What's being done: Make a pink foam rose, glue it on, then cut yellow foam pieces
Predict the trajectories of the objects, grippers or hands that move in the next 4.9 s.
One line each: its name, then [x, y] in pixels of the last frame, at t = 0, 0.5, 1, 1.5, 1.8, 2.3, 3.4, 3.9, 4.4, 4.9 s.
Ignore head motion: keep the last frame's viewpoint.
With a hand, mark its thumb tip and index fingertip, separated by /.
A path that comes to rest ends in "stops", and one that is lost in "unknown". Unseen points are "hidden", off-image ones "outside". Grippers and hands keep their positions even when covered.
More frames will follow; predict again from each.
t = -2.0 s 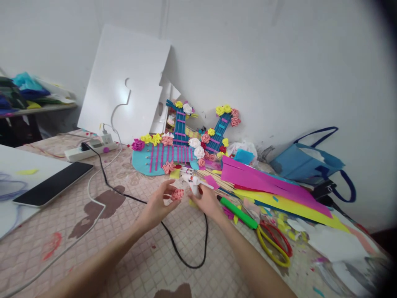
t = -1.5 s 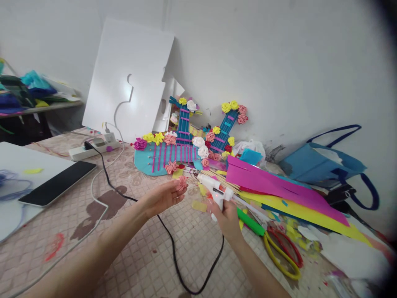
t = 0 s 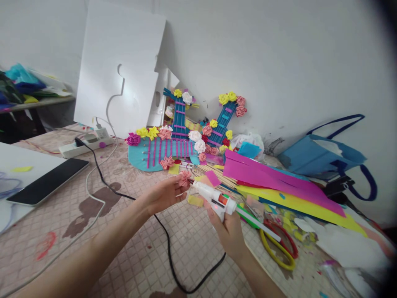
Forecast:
pink foam rose: [185, 179] [187, 179] [183, 177] [185, 171] [191, 166] [200, 159] stops
white hot glue gun: [215, 199] [216, 200] [224, 207] stops
left hand: [183, 177]/[186, 178] [184, 178]/[187, 179] [181, 176]/[183, 176] [186, 171]/[186, 171] [194, 170]/[191, 163] [197, 164]/[199, 151] [195, 163]/[203, 156] [195, 162]/[203, 155] [193, 162]/[200, 153] [194, 163]/[200, 157]
right hand: [209, 211]/[205, 206] [209, 211]/[205, 204] [220, 217]/[221, 217] [223, 226]/[222, 216] [234, 235]/[227, 221] [225, 233]/[224, 228] [225, 233]/[226, 231] stops

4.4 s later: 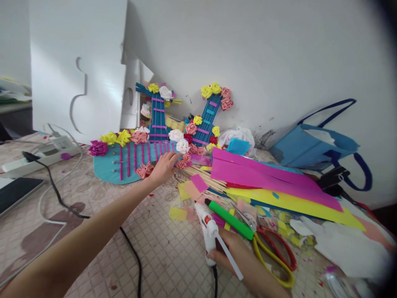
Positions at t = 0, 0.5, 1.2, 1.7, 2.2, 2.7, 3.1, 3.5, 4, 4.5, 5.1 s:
pink foam rose: [182, 165] [183, 165] [183, 164] [182, 164] [181, 165] [175, 161] [175, 157] [175, 156] [179, 154] [181, 156] [182, 156]
left hand: [176, 167]/[182, 156] [177, 168]/[184, 160] [178, 168]/[185, 161] [177, 167]/[183, 161] [177, 168]/[183, 162] [172, 164]/[175, 159] [173, 160]/[176, 156] [173, 159]/[176, 154] [176, 158]/[179, 153] stops

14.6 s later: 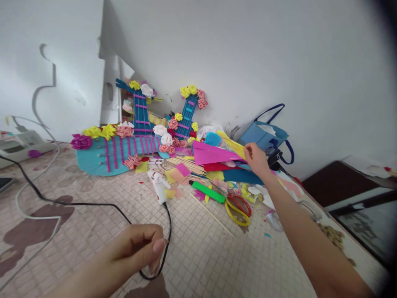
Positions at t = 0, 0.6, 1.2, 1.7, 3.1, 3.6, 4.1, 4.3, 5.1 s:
long yellow foam strip: [239, 149] [207, 213] [175, 221] [167, 244] [165, 244] [168, 246] [161, 269] [162, 263] [162, 261]
left hand: [160, 244]/[149, 272] [171, 234]/[172, 214] [115, 226]/[121, 226] [91, 236]/[91, 222] [116, 262]/[123, 239] [115, 256]/[122, 247] [96, 297]/[100, 287] [94, 289]/[106, 260] [106, 269]/[115, 257]
right hand: [246, 151]/[243, 149] [200, 201]/[197, 202] [213, 211]/[215, 211] [208, 231]/[208, 231] [204, 240]/[203, 233] [206, 236]/[200, 229] [210, 269]/[206, 262] [210, 268]/[204, 250] [213, 253]/[209, 251]

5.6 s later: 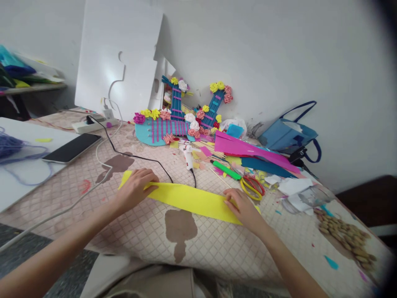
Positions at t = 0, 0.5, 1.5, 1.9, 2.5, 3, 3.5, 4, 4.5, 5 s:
white hot glue gun: [187, 152] [187, 152] [187, 152] [187, 152] [187, 152] [187, 152] [186, 151] [200, 112] [164, 147] [162, 148]
long yellow foam strip: [189, 199] [191, 205] [229, 155] [241, 165] [210, 200] [180, 212] [166, 200] stops
left hand: [157, 185]/[157, 185] [152, 186]/[153, 188] [181, 168]/[185, 158] [212, 194]/[211, 173] [182, 184]/[178, 187] [164, 217]/[175, 201] [173, 202]/[179, 194] [177, 221]/[186, 206] [184, 215]/[189, 202] [184, 216]/[186, 207]
right hand: [228, 202]/[225, 201] [227, 206]/[224, 207] [227, 168]/[222, 166] [245, 164]/[238, 160] [261, 187]/[265, 179] [241, 193]/[244, 184] [186, 163]/[189, 164] [205, 124]/[202, 120] [177, 152]/[175, 149] [177, 154]/[174, 149]

